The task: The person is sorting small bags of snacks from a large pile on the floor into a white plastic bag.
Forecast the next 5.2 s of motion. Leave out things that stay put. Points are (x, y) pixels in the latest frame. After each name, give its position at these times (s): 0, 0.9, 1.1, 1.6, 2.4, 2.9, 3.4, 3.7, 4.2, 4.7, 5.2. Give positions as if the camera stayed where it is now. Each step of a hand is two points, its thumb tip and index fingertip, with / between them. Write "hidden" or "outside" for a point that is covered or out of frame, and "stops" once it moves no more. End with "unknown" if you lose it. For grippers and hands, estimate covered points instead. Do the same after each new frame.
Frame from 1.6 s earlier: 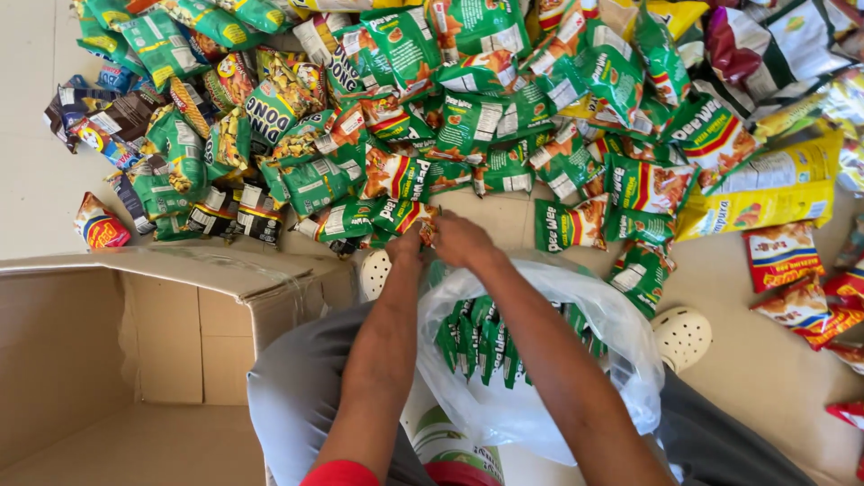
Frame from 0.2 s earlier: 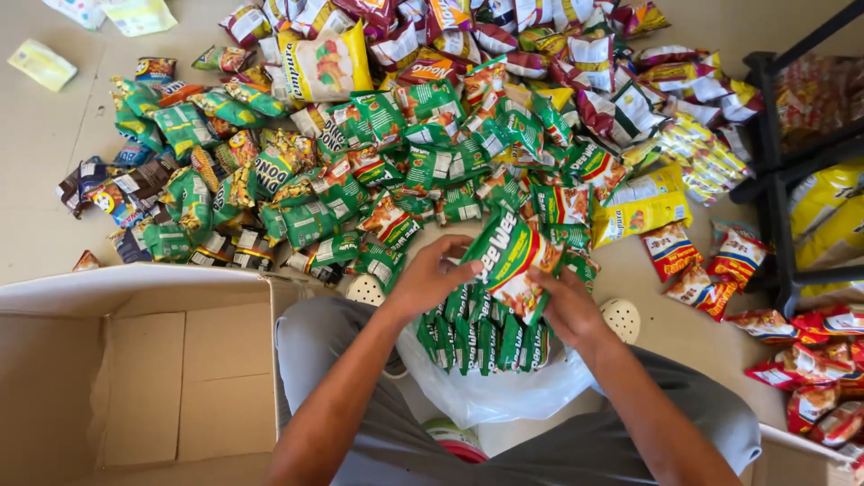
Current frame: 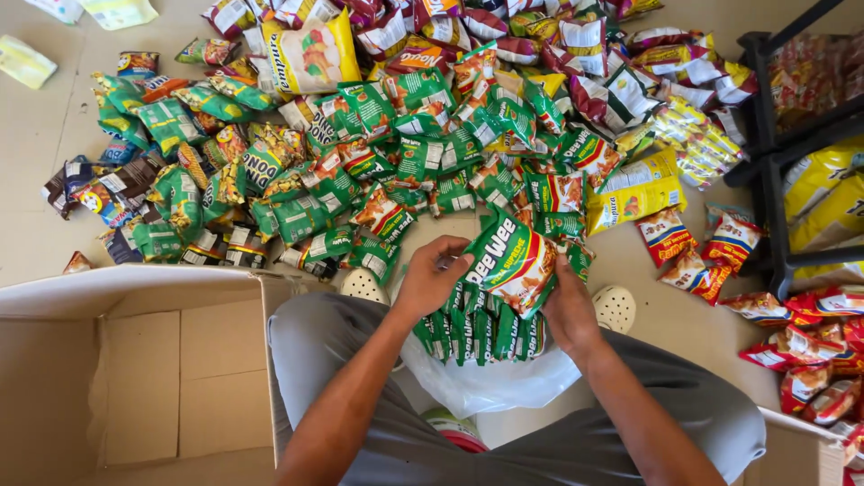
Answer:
green Pee Wee snack packet: (512, 262) (502, 274) (504, 276) (504, 284) (473, 263) (476, 264) (494, 260) (491, 273) (510, 346) (527, 346) (536, 336)
white plastic bag: (489, 344) (489, 344) (489, 344) (489, 344) (489, 344) (489, 344) (489, 344) (489, 344) (481, 332) stops
left hand: (470, 261)/(470, 248) (466, 248)/(467, 246) (461, 248)/(462, 260) (454, 246)/(456, 262) (420, 233)/(430, 249) (425, 232)/(440, 246) (484, 264)/(480, 248) (479, 263)/(479, 256) (504, 327)/(493, 336) (528, 324)/(520, 335) (534, 314)/(529, 319)
right hand: (556, 258)/(537, 246) (552, 264)/(553, 244) (552, 267)/(558, 243) (566, 262)/(554, 262) (530, 273)/(517, 272) (528, 273)/(518, 274) (549, 265)/(539, 268) (559, 259)/(551, 269) (566, 331)/(589, 300) (586, 338)/(591, 316) (586, 339)/(591, 312)

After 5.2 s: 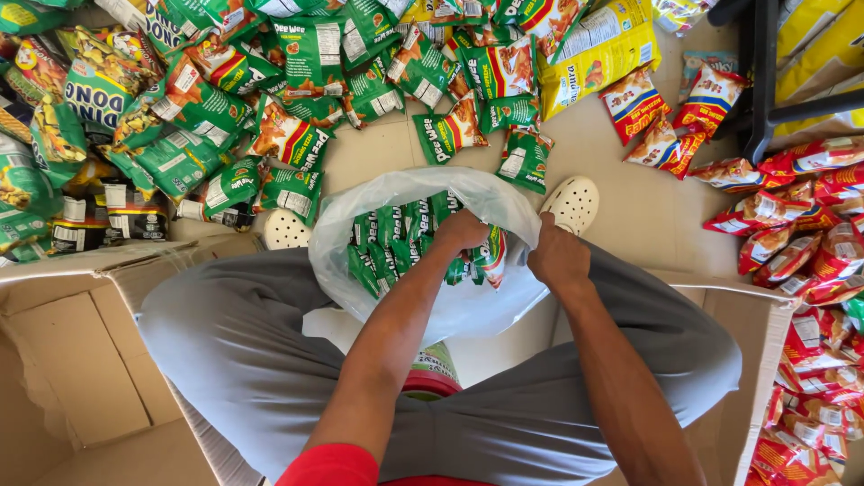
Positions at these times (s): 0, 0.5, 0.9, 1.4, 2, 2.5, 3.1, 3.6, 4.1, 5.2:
green Pee Wee snack packet: (489, 254) (494, 234) (498, 234) (482, 229) hidden hidden hidden hidden hidden hidden
green Pee Wee snack packet: hidden hidden hidden hidden hidden hidden hidden (385, 165) (368, 159) (386, 119)
green Pee Wee snack packet: (450, 131) (450, 131) (450, 131) (450, 131) (450, 131) (450, 131) (435, 161) (424, 171) (407, 166) hidden
white plastic bag: (427, 252) (424, 248) (420, 247) (416, 250) (423, 265) (420, 275) stops
left hand: (483, 231)/(480, 235) (500, 235)/(485, 227) (503, 235)/(486, 224) (495, 235)/(487, 230) (457, 245)/(446, 249) (248, 155)/(243, 179) (229, 199)/(223, 207) (381, 171)/(363, 145) (367, 169)/(345, 143) (349, 101)/(352, 98)
right hand: (541, 254)/(546, 221) (540, 262)/(553, 236) (529, 260)/(542, 233) (516, 260)/(532, 240) (467, 237)/(490, 202) (377, 237)/(386, 206) (405, 169)/(413, 131) (402, 161)/(420, 126) (375, 169)/(376, 144) (459, 117)/(464, 95)

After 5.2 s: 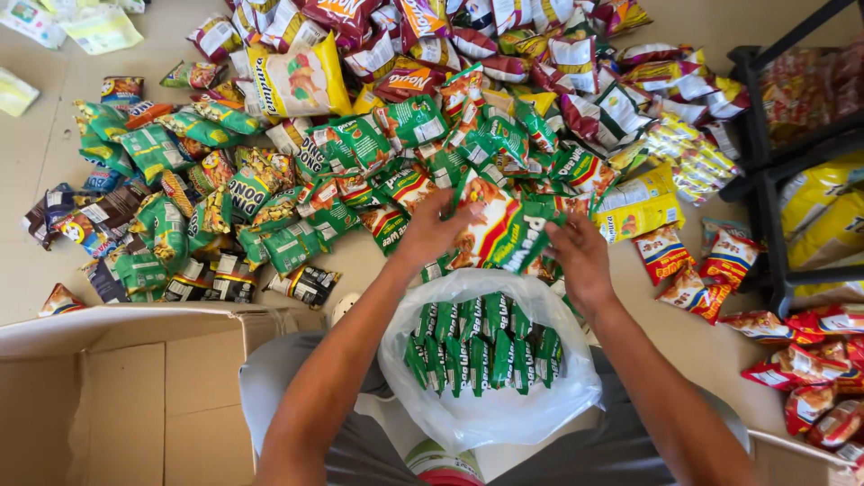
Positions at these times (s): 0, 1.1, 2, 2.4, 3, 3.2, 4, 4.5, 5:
green Pee Wee snack packet: (497, 227) (525, 318) (491, 282) (509, 279) (529, 274) (537, 274) (490, 297) (502, 349) (501, 389)
left hand: (480, 212)/(476, 211) (474, 291)/(468, 285) (443, 265)/(447, 266) (473, 291)/(466, 289) (491, 310)/(490, 308) (509, 330)/(507, 336) (489, 304)/(479, 293) (481, 367)/(483, 322) (485, 396)/(499, 370)
right hand: (549, 231)/(553, 218) (583, 281)/(580, 278) (538, 301)/(528, 298) (566, 289)/(557, 287) (588, 281)/(580, 284) (599, 281)/(589, 285) (489, 345)/(484, 341) (497, 454)/(487, 400) (498, 459)/(486, 435)

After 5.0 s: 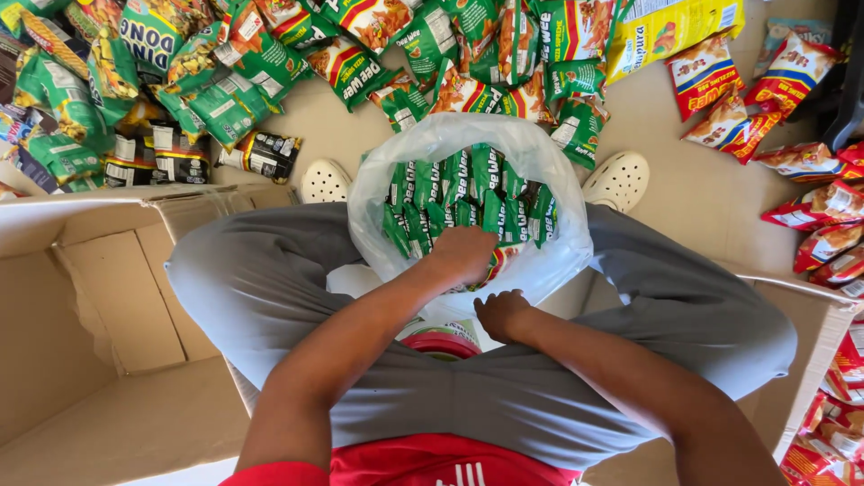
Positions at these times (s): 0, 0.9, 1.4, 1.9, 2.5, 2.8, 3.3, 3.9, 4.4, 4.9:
green Pee Wee snack packet: (494, 262) (505, 265) (507, 257) (511, 276) (550, 268) (543, 239) (544, 241) (547, 237) (544, 240) (553, 249)
white plastic bag: (468, 216) (471, 211) (473, 211) (474, 208) (477, 218) (477, 218) (478, 221) (479, 224) (474, 226) (482, 232)
left hand: (476, 270)/(493, 242) (522, 249)/(489, 232) (501, 266)/(504, 248) (495, 290)/(496, 264) (534, 287)/(536, 261) (559, 248)/(528, 238) (549, 255)/(525, 248) (568, 252)/(549, 263) (561, 254)/(536, 257) (567, 273)/(543, 275)
right hand: (493, 325)/(481, 302) (540, 234)/(619, 222) (589, 261)/(596, 240) (558, 303)/(536, 268) (556, 297)/(560, 297) (552, 307)/(555, 304) (556, 306)/(558, 306) (550, 310)/(551, 310) (543, 307)/(543, 310) (568, 318)/(563, 315)

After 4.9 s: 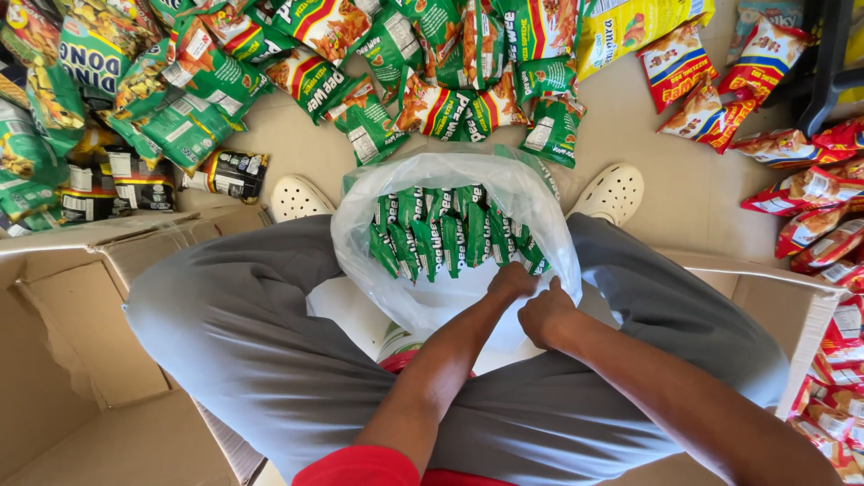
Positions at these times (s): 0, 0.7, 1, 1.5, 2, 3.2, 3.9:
green Pee Wee snack packet: hidden hidden hidden (483, 66) (481, 66) (438, 198) (453, 189)
left hand: (546, 277)/(522, 279) (484, 245)/(479, 247) (420, 103)/(419, 93) (474, 84)/(458, 65) (484, 86)/(481, 65) (386, 149)/(391, 134) (386, 148)/(387, 162)
right hand: (549, 330)/(543, 326) (500, 266)/(492, 245) (505, 167)/(507, 144) (498, 98)/(495, 76) (486, 108)/(480, 74) (473, 221)/(473, 185) (534, 163)/(525, 161)

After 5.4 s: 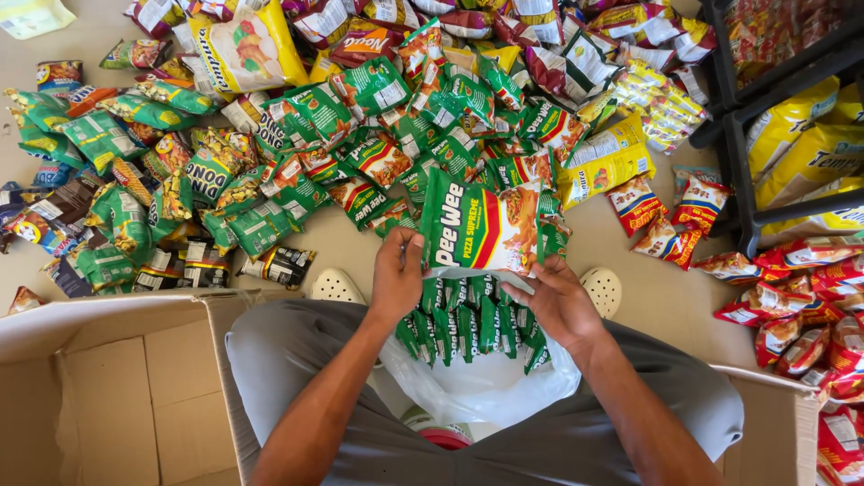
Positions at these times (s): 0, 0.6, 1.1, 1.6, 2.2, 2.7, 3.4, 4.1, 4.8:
green Pee Wee snack packet: (481, 227) (470, 265) (496, 336) (511, 352) (514, 351) (513, 346) (516, 357) (516, 360) (510, 362)
white plastic bag: (479, 348) (479, 348) (471, 331) (471, 331) (469, 330) stops
left hand: (417, 237)/(420, 246) (462, 283)/(458, 262) (484, 358)/(481, 324) (499, 380)/(500, 368) (508, 374)/(500, 353) (521, 361)/(497, 346) (525, 378)/(494, 359) (531, 377)/(490, 353) (502, 395)/(492, 352)
right hand: (538, 267)/(547, 267) (534, 290)/(529, 292) (511, 434)/(504, 387) (535, 422)/(514, 420) (528, 417)/(509, 416) (532, 424)/(519, 416) (528, 428)/(511, 416) (530, 435)/(518, 425) (521, 430)/(517, 426)

